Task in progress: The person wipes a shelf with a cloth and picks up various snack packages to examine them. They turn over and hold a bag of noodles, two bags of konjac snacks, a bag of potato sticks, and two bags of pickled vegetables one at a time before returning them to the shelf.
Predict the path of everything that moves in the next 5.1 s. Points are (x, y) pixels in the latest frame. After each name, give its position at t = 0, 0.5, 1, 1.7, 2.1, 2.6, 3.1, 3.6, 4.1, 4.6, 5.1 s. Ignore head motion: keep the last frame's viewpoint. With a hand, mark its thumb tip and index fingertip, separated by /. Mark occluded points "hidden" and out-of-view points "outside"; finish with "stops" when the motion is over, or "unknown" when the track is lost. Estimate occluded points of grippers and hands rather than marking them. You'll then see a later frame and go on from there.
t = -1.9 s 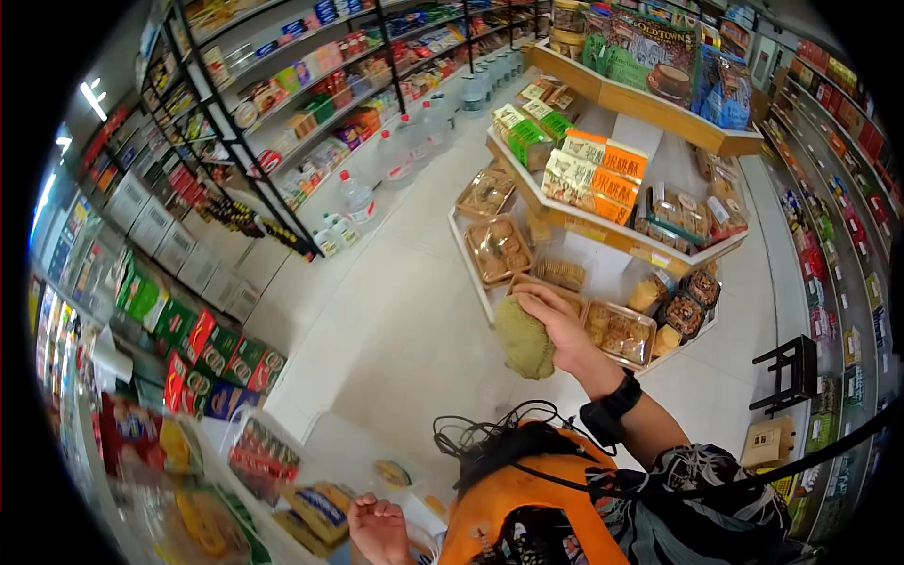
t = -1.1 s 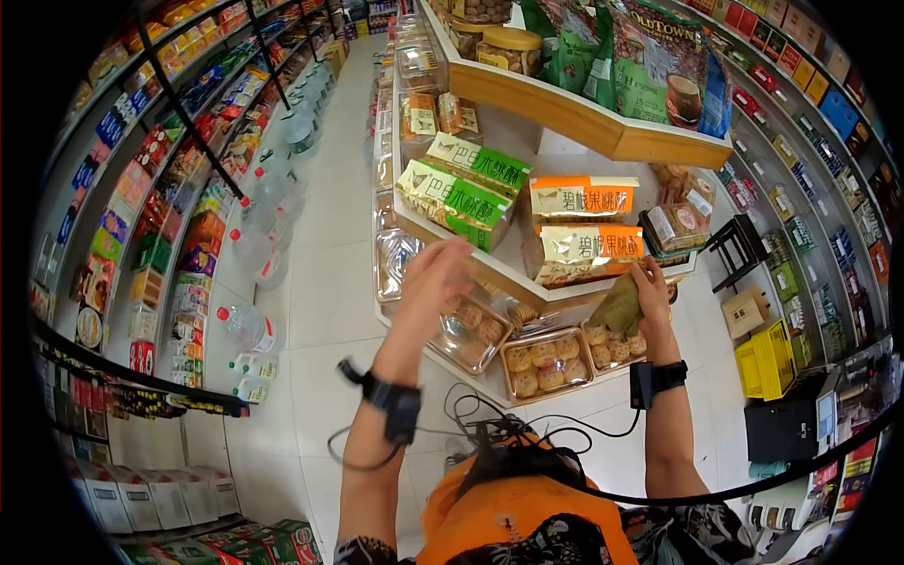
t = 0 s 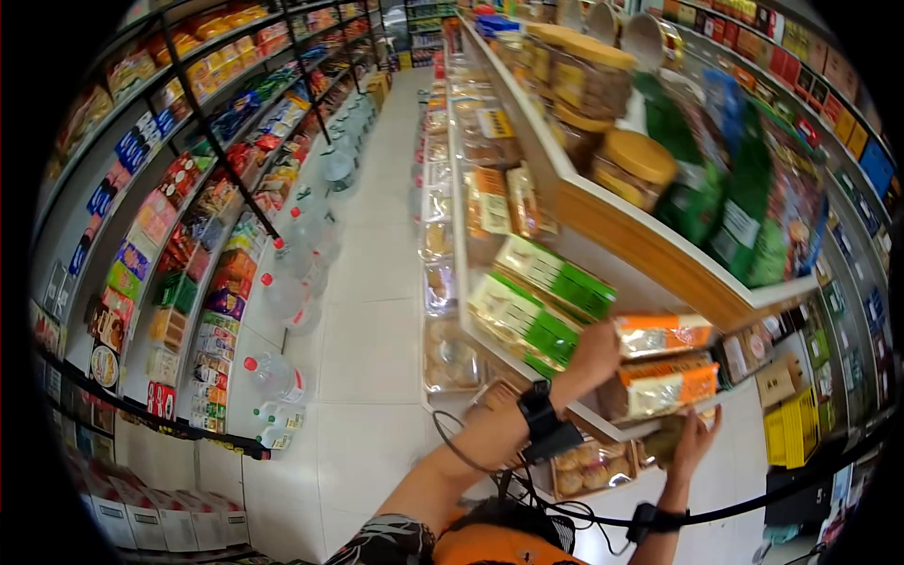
olive green cloth: (661, 444) (359, 359) (289, 238) (289, 119) (325, 88) (347, 60) (363, 44) (374, 36) (385, 32) (392, 30) (384, 32)
left hand: (614, 340)/(614, 333) (340, 320)/(356, 318) (286, 226)/(291, 228) (285, 116)/(288, 116) (313, 87)/(319, 87) (343, 62)/(346, 63) (358, 44)/(360, 44) (370, 36)/(372, 37) (381, 34)/(383, 33) (388, 31)/(390, 30) (377, 33)/(378, 33)
right hand: (693, 413)/(717, 404) (380, 326)/(381, 322) (298, 225)/(305, 220) (293, 114)/(296, 113) (328, 84)/(330, 82) (345, 57)/(347, 56) (368, 43)/(369, 42) (380, 33)/(379, 33) (389, 28)/(389, 28) (393, 27)/(393, 30) (384, 30)/(383, 31)

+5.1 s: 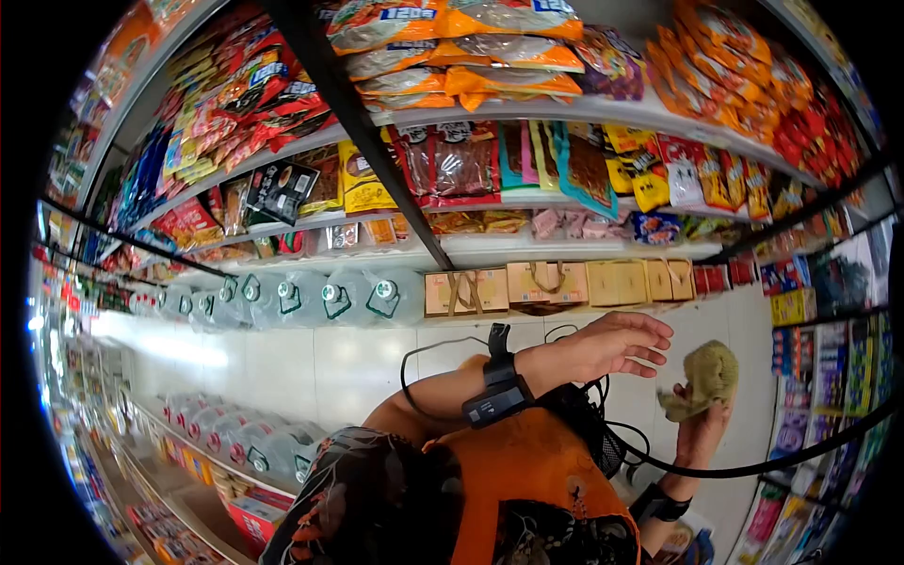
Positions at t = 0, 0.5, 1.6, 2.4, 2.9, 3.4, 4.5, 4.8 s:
olive green cloth: (705, 379) (639, 312) (216, 424) (160, 325) (168, 313) (147, 328) (130, 348) (131, 346)
black noodle snack bag: (282, 191) (282, 191) (282, 191) (268, 184) (165, 265) (149, 295) (131, 283) (125, 302)
left hand: (657, 336)/(669, 336) (631, 312)/(624, 285) (200, 431)/(208, 409) (151, 323)/(159, 319) (159, 301)/(173, 286) (141, 304)/(148, 299) (124, 322)/(127, 308) (123, 319)/(127, 309)
right hand: (717, 387)/(721, 362) (661, 314)/(648, 286) (259, 269)/(259, 248) (275, 204)/(280, 204) (173, 285)/(172, 285) (155, 301)/(162, 294) (133, 304)/(137, 300) (124, 316)/(118, 303)

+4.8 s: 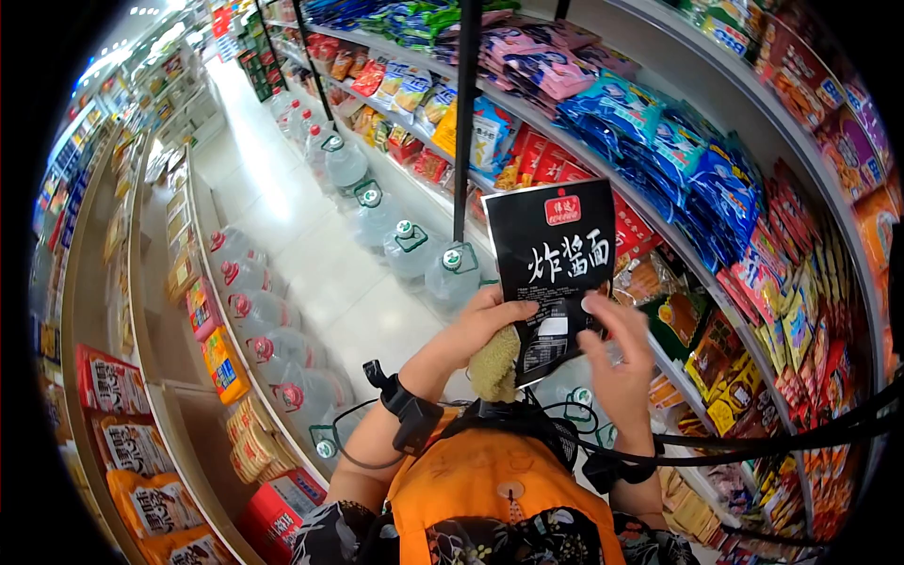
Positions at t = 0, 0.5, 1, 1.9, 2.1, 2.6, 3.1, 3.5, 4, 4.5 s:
olive green cloth: (494, 364) (483, 358) (491, 359) (491, 360) (490, 361) (444, 364) (422, 322) (457, 298) (435, 262) (410, 236)
black noodle snack bag: (554, 275) (552, 281) (576, 256) (573, 260) (572, 261) (482, 314) (458, 245) (546, 260) (580, 226) (590, 231)
left hand: (537, 307)/(548, 294) (521, 300)/(532, 302) (527, 305)/(540, 310) (528, 306)/(541, 307) (527, 307)/(540, 306) (479, 307)/(488, 284) (436, 273)/(440, 264) (484, 255)/(485, 244) (437, 218)/(438, 219) (412, 196)/(415, 201)
right hand: (582, 338)/(595, 301) (617, 323)/(615, 318) (634, 313)/(633, 304) (629, 314)/(627, 304) (628, 313)/(627, 304) (552, 329)/(544, 324) (540, 286)/(517, 284) (559, 275)/(559, 288) (586, 241)/(580, 254) (582, 258)/(598, 262)

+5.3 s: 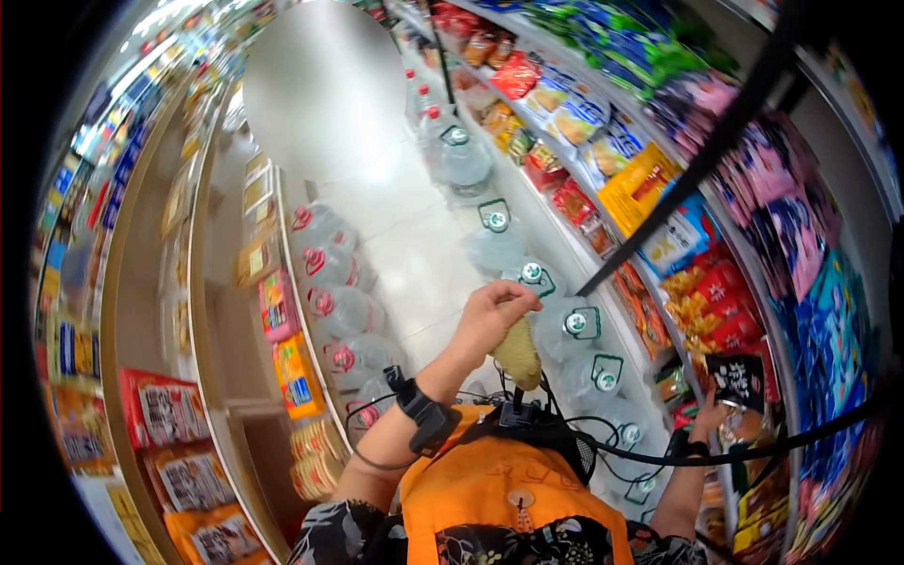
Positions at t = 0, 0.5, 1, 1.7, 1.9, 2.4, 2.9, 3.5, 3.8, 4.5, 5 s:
olive green cloth: (517, 353) (442, 330) (402, 309) (449, 326) (459, 330) (469, 336) (458, 323) (357, 278) (346, 225) (346, 112) (385, 72)
black noodle snack bag: (734, 384) (741, 385) (736, 375) (733, 356) (734, 360) (729, 365) (730, 362) (727, 355) (727, 355) hidden hidden
left hand: (532, 298)/(536, 302) (447, 274)/(453, 277) (405, 256)/(410, 259) (452, 269)/(458, 272) (465, 272)/(470, 276) (469, 277)/(473, 278) (461, 263)/(467, 266) (339, 239)/(344, 240) (330, 196)/(334, 197) (342, 97)/(344, 99) (390, 60)/(394, 63)
right hand: (711, 388)/(714, 404) (711, 396)/(711, 404) (721, 366)/(728, 371) (727, 363)/(724, 376) (730, 376)/(727, 390) (722, 389)/(739, 399) (696, 378)/(708, 380) (561, 208)/(565, 208) (527, 147)/(533, 148) (511, 85)/(528, 90) (524, 96)/(529, 103)

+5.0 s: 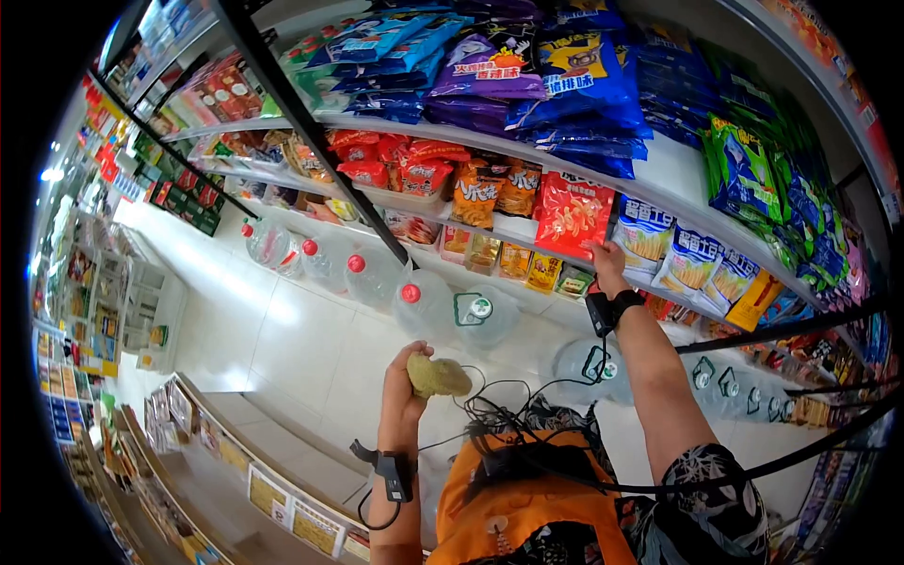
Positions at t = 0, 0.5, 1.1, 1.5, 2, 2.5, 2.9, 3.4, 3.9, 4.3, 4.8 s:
olive green cloth: (436, 377) (503, 367) (520, 427) (509, 456) (505, 442) (515, 433) (516, 438) (510, 455) (504, 473) stops
red and white konjac snack bag: (573, 212) (574, 236) (531, 323) (536, 340) (571, 291) (580, 274) (581, 275) (573, 298) (559, 318) (555, 321) (548, 329)
left hand: (414, 345)/(422, 344) (512, 317)/(508, 303) (542, 367)/(544, 336) (539, 403)/(540, 356) (537, 396)/(545, 352) (543, 387)/(547, 338) (545, 391)/(553, 347) (535, 410)/(547, 366) (528, 423)/(540, 388) (525, 431)/(537, 388) (519, 428)/(533, 393)
right hand: (591, 241)/(596, 244) (603, 280)/(605, 283) (614, 390)/(632, 350) (630, 381)/(624, 347) (660, 352)/(648, 326) (664, 342)/(653, 319) (665, 341)/(655, 319) (664, 357)/(653, 335) (658, 366)/(645, 345) (652, 371)/(641, 347) (650, 375)/(638, 351)

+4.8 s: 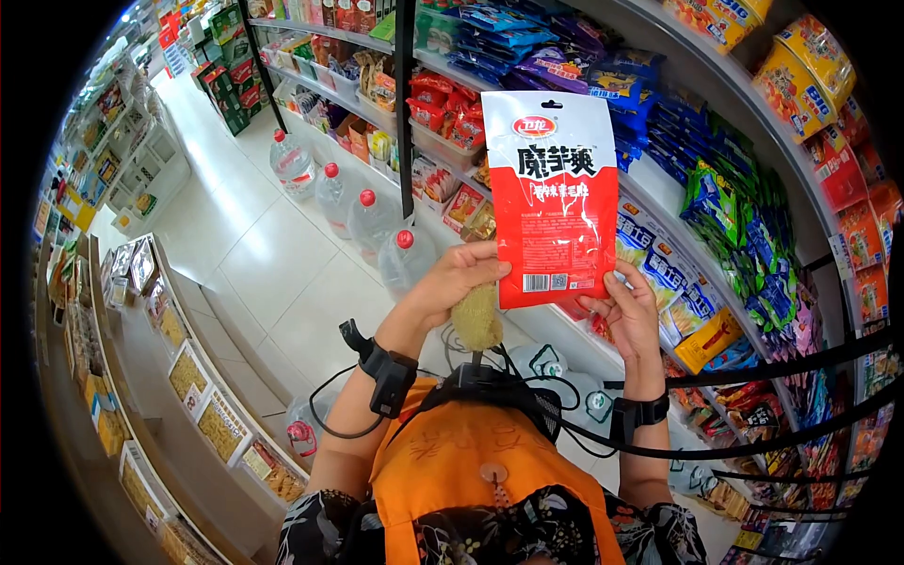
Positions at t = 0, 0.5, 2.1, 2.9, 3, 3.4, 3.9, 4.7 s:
red and white konjac snack bag: (551, 199) (552, 198) (553, 199) (555, 199) (555, 199) (554, 198) (557, 195) (504, 221)

